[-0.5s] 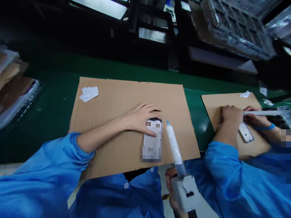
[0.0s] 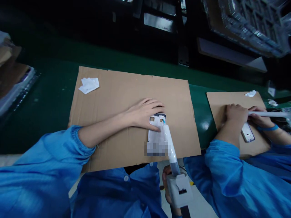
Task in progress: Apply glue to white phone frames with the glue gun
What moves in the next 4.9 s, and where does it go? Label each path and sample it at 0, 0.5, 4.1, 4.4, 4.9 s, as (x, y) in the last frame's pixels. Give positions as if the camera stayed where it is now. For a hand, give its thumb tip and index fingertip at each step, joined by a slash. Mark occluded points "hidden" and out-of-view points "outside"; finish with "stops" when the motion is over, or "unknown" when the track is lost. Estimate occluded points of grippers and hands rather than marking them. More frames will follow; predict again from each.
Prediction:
glue gun with white tube: (176, 176) (193, 181) hidden (174, 160) (173, 159)
white phone frame: (156, 134) (159, 125) (158, 133) stops
left hand: (159, 131)/(165, 113) (160, 122)/(162, 108) (163, 124)/(158, 114) stops
right hand: (253, 105)/(242, 116) (230, 104)/(224, 107) unknown

